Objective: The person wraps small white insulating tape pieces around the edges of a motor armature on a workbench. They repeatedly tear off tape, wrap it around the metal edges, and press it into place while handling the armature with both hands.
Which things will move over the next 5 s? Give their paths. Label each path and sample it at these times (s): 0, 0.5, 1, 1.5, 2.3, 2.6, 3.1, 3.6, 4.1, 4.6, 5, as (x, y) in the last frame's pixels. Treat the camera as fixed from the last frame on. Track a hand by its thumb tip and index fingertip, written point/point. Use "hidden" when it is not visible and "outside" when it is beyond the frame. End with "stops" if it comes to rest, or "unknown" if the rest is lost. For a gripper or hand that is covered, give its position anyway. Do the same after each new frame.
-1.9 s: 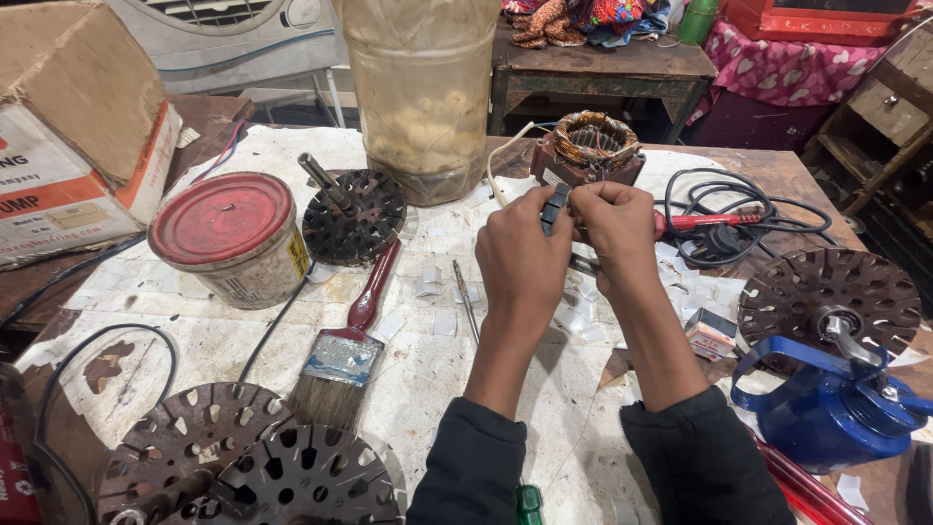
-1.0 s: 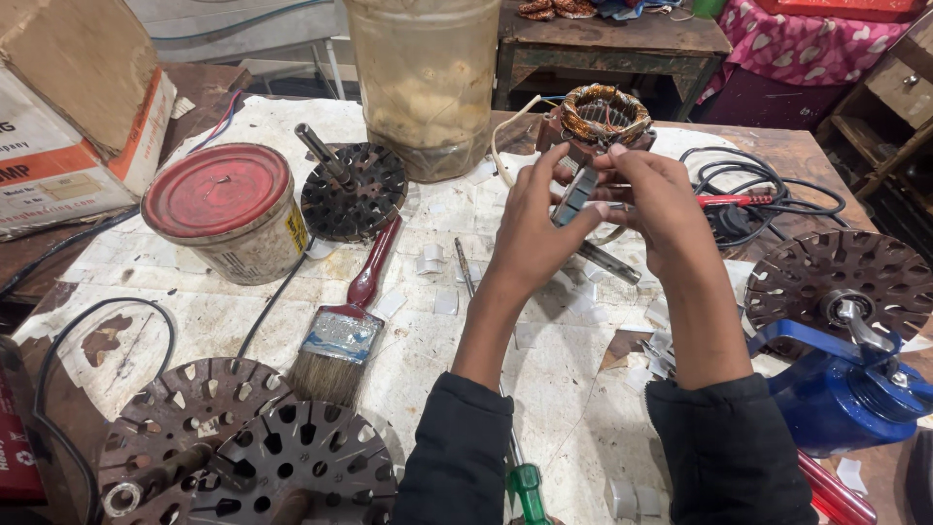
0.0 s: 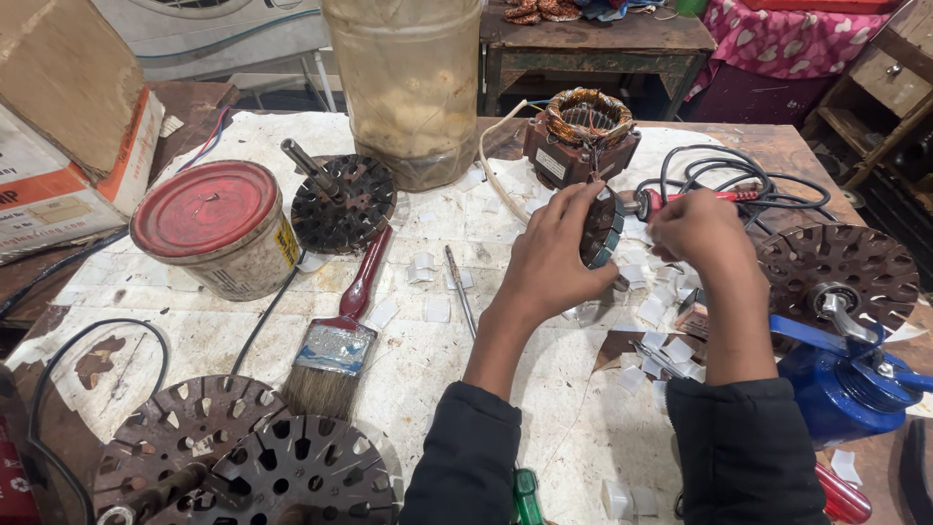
slotted dark motor armature with steel shaft: (590, 238) (555, 222) (528, 208) (530, 212) (538, 209) (541, 209) (549, 214) (573, 230) (575, 242) (559, 238) (530, 235)
small white insulating tape piece: hidden hidden hidden hidden hidden hidden hidden hidden (614, 180) (580, 175) (579, 177)
left hand: (610, 268)/(595, 181) (567, 213)/(570, 162) (535, 194)/(528, 153) (536, 198)/(530, 158) (560, 190)/(521, 147) (566, 188)/(501, 156) (567, 186)/(529, 179) (588, 228)/(538, 219) (587, 250)/(544, 256) (561, 236)/(530, 184) (520, 194)/(500, 186)
right hand: (654, 231)/(657, 235) (628, 269)/(639, 260) (627, 260)/(625, 253) (618, 249)/(614, 242) (591, 284)/(608, 269) (607, 275)/(616, 268) (615, 295)/(619, 270) (620, 275)/(619, 270) (612, 185)/(620, 191) (573, 176)/(579, 179) (577, 183)/(581, 179)

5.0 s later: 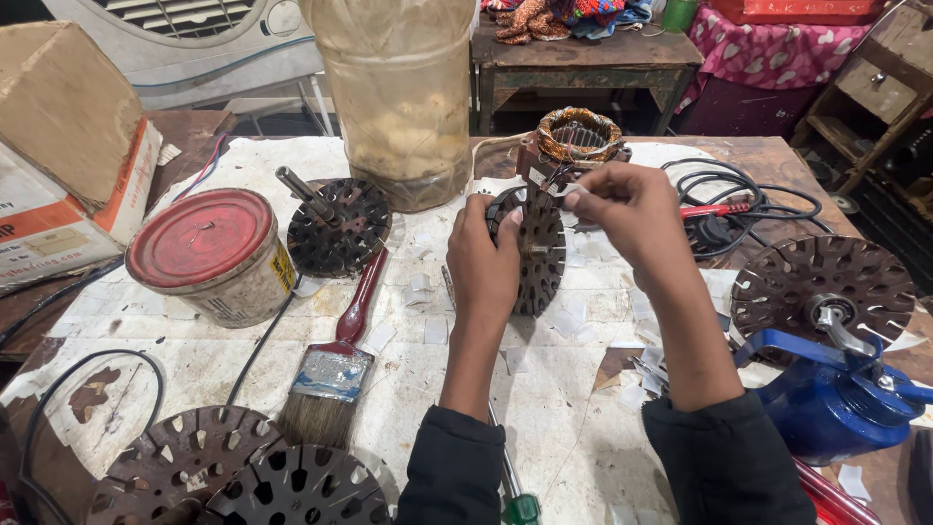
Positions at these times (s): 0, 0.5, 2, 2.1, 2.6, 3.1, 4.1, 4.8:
small white insulating tape piece: (573, 193) (530, 204) (522, 211) (520, 212) (509, 207) hidden hidden (508, 206)
left hand: (516, 211)/(495, 203) (516, 205)/(520, 196) (482, 202)/(482, 205) (489, 202)/(496, 219) (488, 201)/(496, 213) (499, 198)/(508, 210) (499, 198)/(512, 209) (479, 200)/(492, 202)
right hand: (572, 198)/(576, 194) (540, 196)/(536, 199) (526, 209)/(530, 198) (525, 209)/(526, 200) (515, 208)/(516, 200) (526, 208)/(522, 194) (523, 202)/(530, 195) (520, 213)/(517, 192)

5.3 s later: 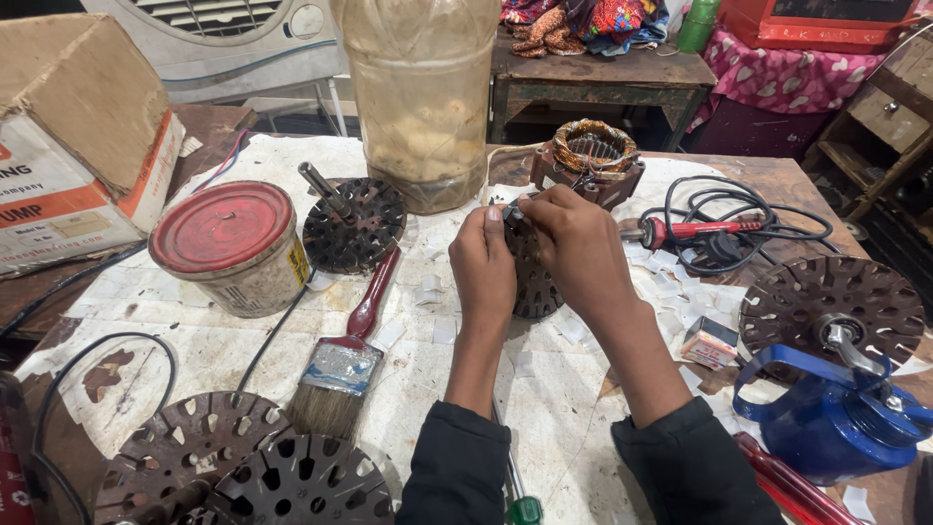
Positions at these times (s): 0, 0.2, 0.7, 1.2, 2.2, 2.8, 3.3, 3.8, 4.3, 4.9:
small white insulating tape piece: (509, 211) (516, 213) (533, 216) (526, 214) (529, 213) (521, 214) (524, 217) (526, 220) (513, 216) (511, 217)
left hand: (493, 209)/(505, 212) (493, 207)/(497, 206) (525, 213)/(507, 208) (522, 210)/(507, 220) (523, 213)/(513, 217) (513, 213)/(504, 216) (518, 211)/(508, 218) (456, 198)/(500, 211) (462, 200)/(504, 213) (477, 206)/(505, 232)
right hand: (534, 222)/(522, 200) (531, 225)/(519, 203) (544, 212)/(540, 190) (534, 206)/(539, 180) (536, 210)/(532, 185) stops

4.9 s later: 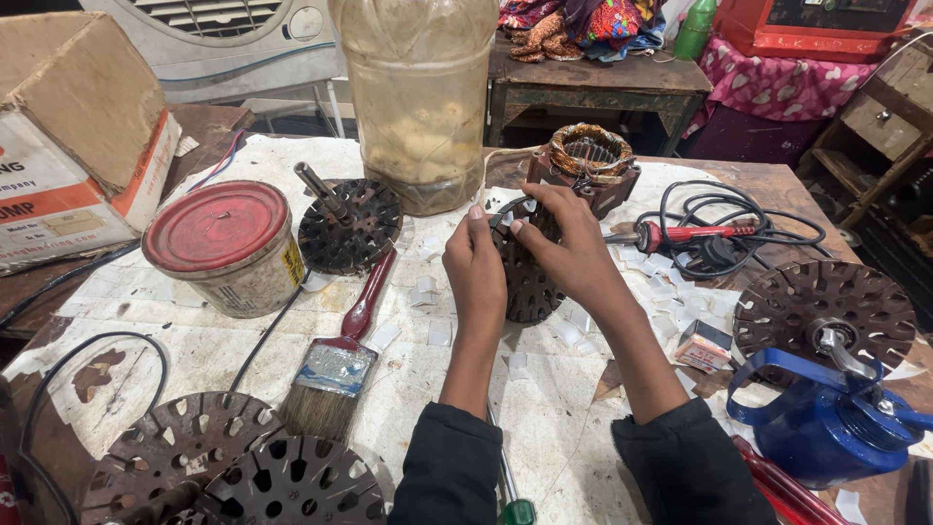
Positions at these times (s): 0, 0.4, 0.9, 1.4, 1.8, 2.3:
small white insulating tape piece: (507, 220) (525, 215) (517, 214) (528, 215) stops
left hand: (473, 209)/(501, 235) (517, 213)/(503, 214) (497, 209)/(496, 211) (526, 222)/(506, 210) stops
right hand: (518, 227)/(527, 188) (529, 224)/(527, 189) (535, 214)/(525, 199) stops

